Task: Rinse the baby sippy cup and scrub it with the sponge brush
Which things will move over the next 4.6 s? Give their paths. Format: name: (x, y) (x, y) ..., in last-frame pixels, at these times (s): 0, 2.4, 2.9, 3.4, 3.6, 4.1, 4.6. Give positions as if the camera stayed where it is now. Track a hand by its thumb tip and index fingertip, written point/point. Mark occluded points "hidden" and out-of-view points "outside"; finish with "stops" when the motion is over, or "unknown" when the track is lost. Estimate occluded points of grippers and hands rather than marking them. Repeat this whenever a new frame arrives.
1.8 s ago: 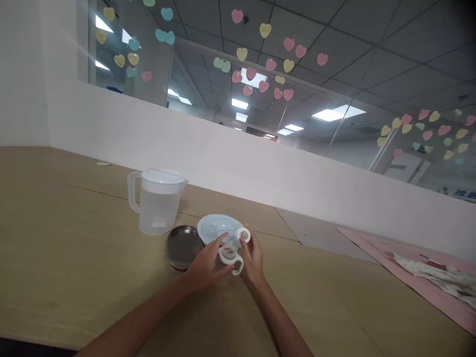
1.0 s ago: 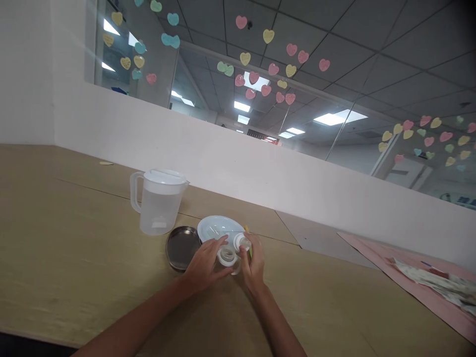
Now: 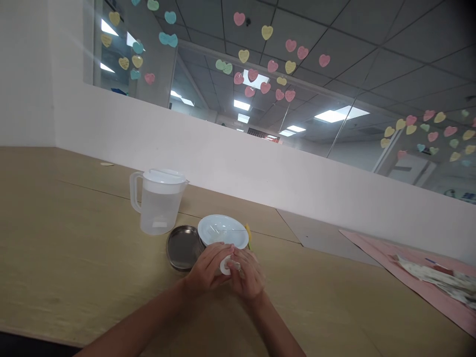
translucent pitcher with white lid: (161, 202) hidden hidden hidden (193, 203) (191, 205) (192, 209)
white screw ring lid: (227, 265) (214, 242) stops
right hand: (234, 265)/(230, 259) (242, 251)/(236, 257) (236, 258)/(232, 262) (238, 254)/(237, 265) stops

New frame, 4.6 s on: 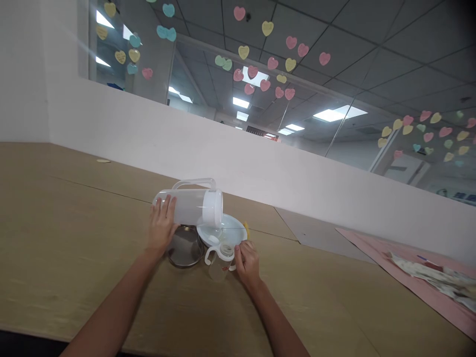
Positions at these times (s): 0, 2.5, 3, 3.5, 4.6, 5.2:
translucent pitcher with white lid: (190, 207) hidden (165, 198) stops
clear sippy cup with white handles: (222, 261) (224, 261) (235, 261) stops
right hand: (238, 249)/(237, 260) (240, 248)/(237, 258) (262, 239)/(258, 236) (250, 250)/(250, 247) (251, 252)/(251, 245) (254, 249)/(254, 242)

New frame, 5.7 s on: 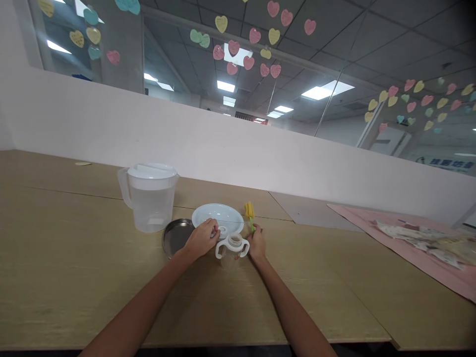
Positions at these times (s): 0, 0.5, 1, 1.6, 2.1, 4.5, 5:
yellow sponge brush with green handle: (251, 217) (256, 213) (244, 210) (232, 219) (231, 221) (233, 215) (231, 223)
small clear silicone nipple: (215, 231) (216, 226) (209, 217) (206, 216) (205, 214) hidden hidden
left hand: (217, 231)/(218, 234) (219, 225)/(221, 227) (211, 218)/(212, 209) (212, 214)/(207, 205) (211, 212)/(204, 203) unknown
right hand: (253, 234)/(253, 225) (258, 228)/(258, 222) (250, 225)/(246, 228) (242, 230)/(242, 234) (245, 235)/(240, 228) (245, 227)/(244, 228) (246, 224)/(244, 228)

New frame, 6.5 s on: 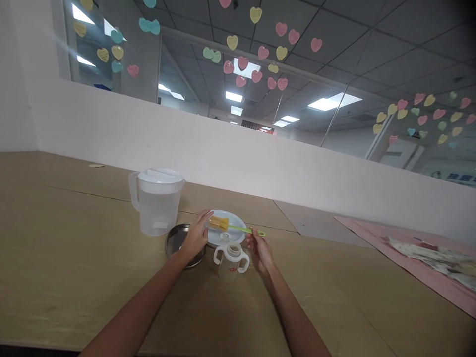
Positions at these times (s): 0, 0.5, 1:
right hand: (252, 229)/(249, 232) (253, 228)/(249, 232) (262, 227)/(257, 230)

